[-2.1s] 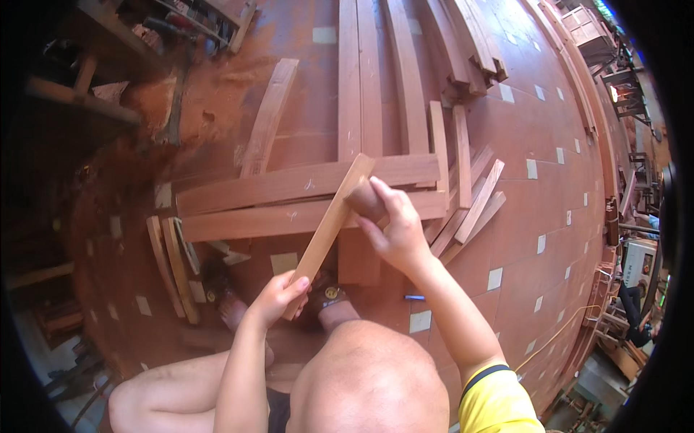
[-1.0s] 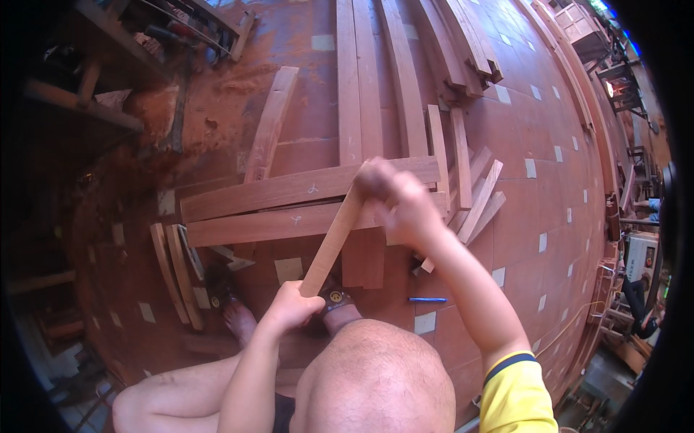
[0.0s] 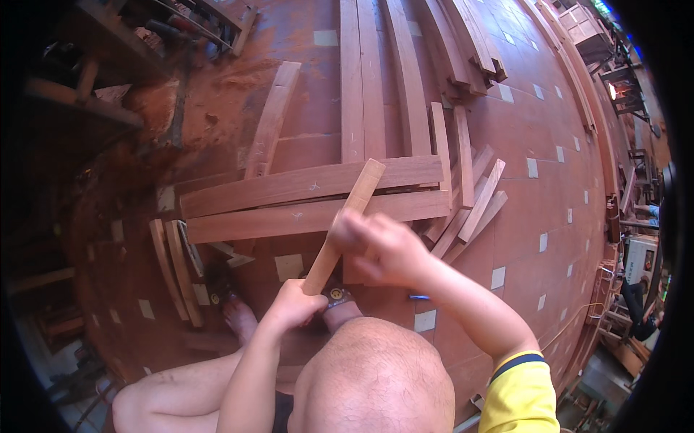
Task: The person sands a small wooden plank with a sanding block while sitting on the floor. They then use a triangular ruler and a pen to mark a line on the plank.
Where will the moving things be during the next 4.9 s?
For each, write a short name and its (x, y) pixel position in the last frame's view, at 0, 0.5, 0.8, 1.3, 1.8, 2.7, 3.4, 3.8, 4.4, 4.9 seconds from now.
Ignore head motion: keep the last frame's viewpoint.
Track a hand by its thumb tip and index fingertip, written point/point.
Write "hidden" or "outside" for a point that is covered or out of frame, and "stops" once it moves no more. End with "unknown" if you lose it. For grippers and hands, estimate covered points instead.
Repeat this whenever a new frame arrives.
sandpaper-wrapped sanding block: (348, 234) (355, 225) (347, 231) (342, 251) (365, 202) (385, 179) (347, 248) (351, 242) (392, 167) (365, 203)
right hand: (355, 256)/(347, 214) (362, 249)/(351, 206) (352, 253)/(345, 213) (354, 273)/(337, 234) (366, 227)/(364, 184) (379, 202)/(385, 159) (356, 271)/(341, 227) (361, 264)/(346, 221) (383, 191)/(390, 146) (366, 228)/(364, 184)

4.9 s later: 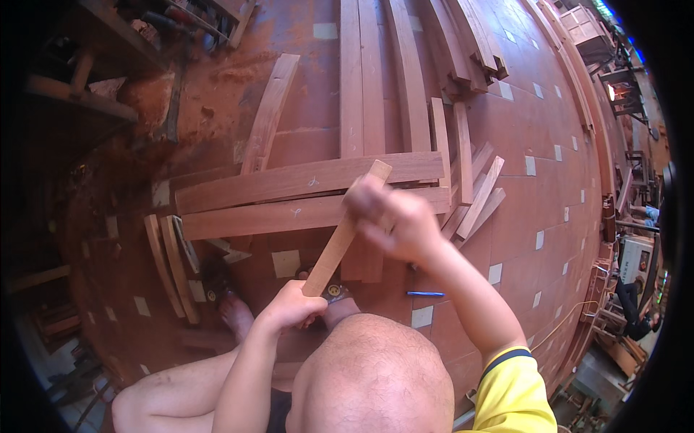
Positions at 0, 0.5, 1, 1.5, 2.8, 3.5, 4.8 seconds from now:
small light wooden plank: (344, 234) (341, 234) (341, 242) (356, 232) (353, 230) (350, 232) (358, 226)
sandpaper-wrapped sanding block: (364, 199) (356, 230) (411, 180) (360, 222) (355, 250) (350, 260) (350, 249)
left hand: (322, 307)/(320, 306) (320, 316)/(320, 308) (315, 322)/(317, 314) (335, 301)/(331, 302) (331, 308)/(330, 301) (319, 311)/(321, 303) (338, 294)/(334, 285)
right hand: (365, 225)/(363, 180) (363, 257)/(353, 209) (403, 202)/(422, 157) (374, 249)/(364, 201) (375, 261)/(362, 215) (368, 282)/(346, 239) (370, 265)/(352, 223)

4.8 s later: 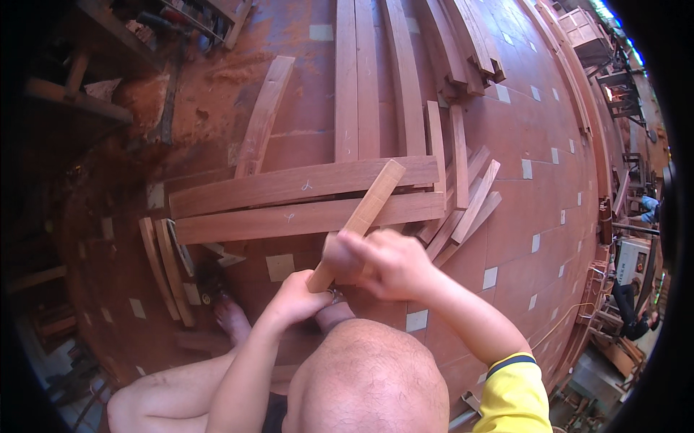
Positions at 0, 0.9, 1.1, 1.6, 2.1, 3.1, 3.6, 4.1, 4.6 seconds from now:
sandpaper-wrapped sanding block: (344, 254) (367, 217) (384, 205) (353, 259) (387, 189) (391, 208) (373, 230) (408, 178) (407, 182)
right hand: (364, 270)/(346, 229) (372, 241)/(369, 199) (381, 229)/(389, 183) (374, 274)/(351, 235) (388, 215)/(388, 174) (395, 229)/(395, 187) (393, 243)/(380, 205) (404, 197)/(416, 156) (402, 202)/(419, 163)

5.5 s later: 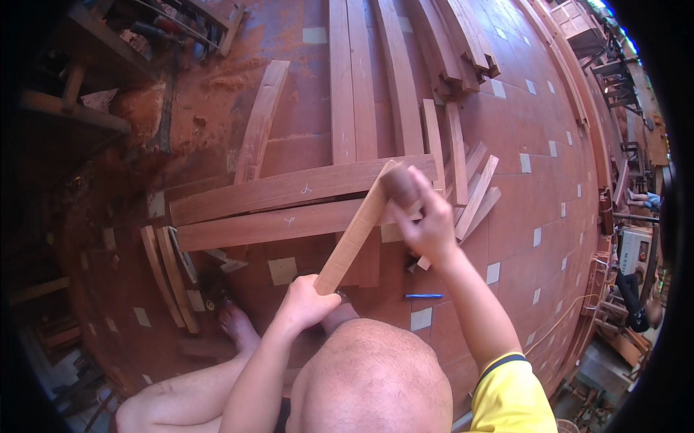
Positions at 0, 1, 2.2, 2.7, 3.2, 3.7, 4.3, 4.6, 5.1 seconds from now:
sandpaper-wrapped sanding block: (400, 187) (355, 257) (406, 181) (393, 200) (368, 231) (357, 241) (368, 219) (399, 171) (386, 190)
right hand: (395, 206)/(411, 167) (362, 280)/(354, 237) (398, 201)/(415, 163) (388, 217)/(397, 175) (380, 255)/(371, 210) (371, 261)/(356, 218) (374, 241)/(370, 195) (399, 195)/(404, 152) (385, 212)/(394, 172)

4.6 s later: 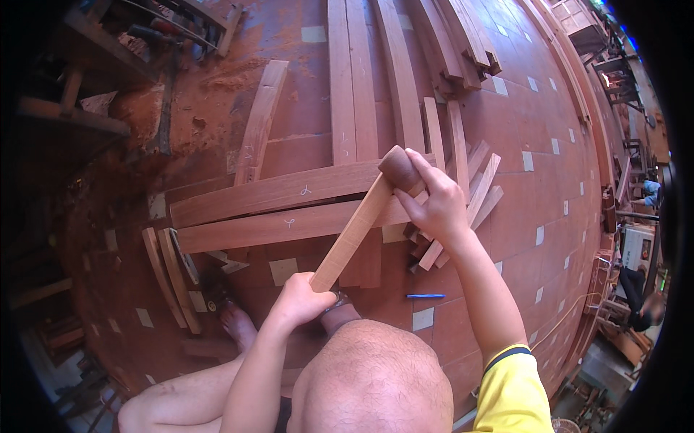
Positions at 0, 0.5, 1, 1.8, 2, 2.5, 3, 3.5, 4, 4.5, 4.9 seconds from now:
sandpaper-wrapped sanding block: (400, 171) (388, 191) (371, 218) (405, 183) (340, 279) (341, 284) (349, 273) (385, 207) (406, 181) (370, 235) (381, 216)
right hand: (401, 196)/(405, 152) (387, 213)/(396, 173) (371, 240)/(373, 198) (399, 202)/(416, 164) (358, 301)/(341, 262) (360, 300)/(342, 261) (365, 290)/(345, 252) (385, 226)/(388, 184) (403, 200)/(416, 159) (378, 255)/(372, 213) (382, 239)/(383, 194)

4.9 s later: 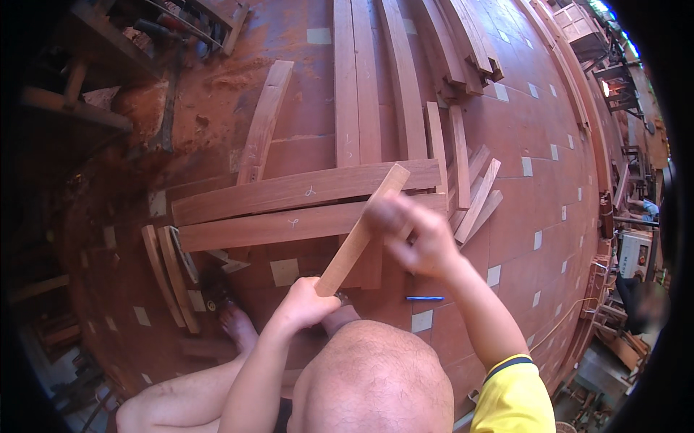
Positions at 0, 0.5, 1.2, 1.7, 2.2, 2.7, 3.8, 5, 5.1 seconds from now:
small light wooden plank: (359, 235) (358, 236) (359, 236) (358, 236) (329, 202) (308, 204) (319, 222) (318, 219) (318, 217)
sandpaper-wrapped sanding block: (386, 218) (370, 234) (387, 224) (345, 276) (420, 220) (419, 240) (403, 171) (390, 171) (390, 168)
left hand: (339, 301)/(332, 297) (338, 302)/(332, 297) (337, 303)/(331, 299) (343, 302)/(335, 295) (317, 277)/(302, 266) (288, 272)/(270, 262) (282, 275)/(271, 265) stops
right hand: (386, 240)/(388, 196) (388, 253)/(380, 207) (387, 247)/(393, 203) (364, 298)/(347, 257) (411, 235)/(434, 200) (408, 258)/(431, 220) (395, 181)/(412, 164) (380, 182)/(403, 157) (380, 180)/(403, 156)

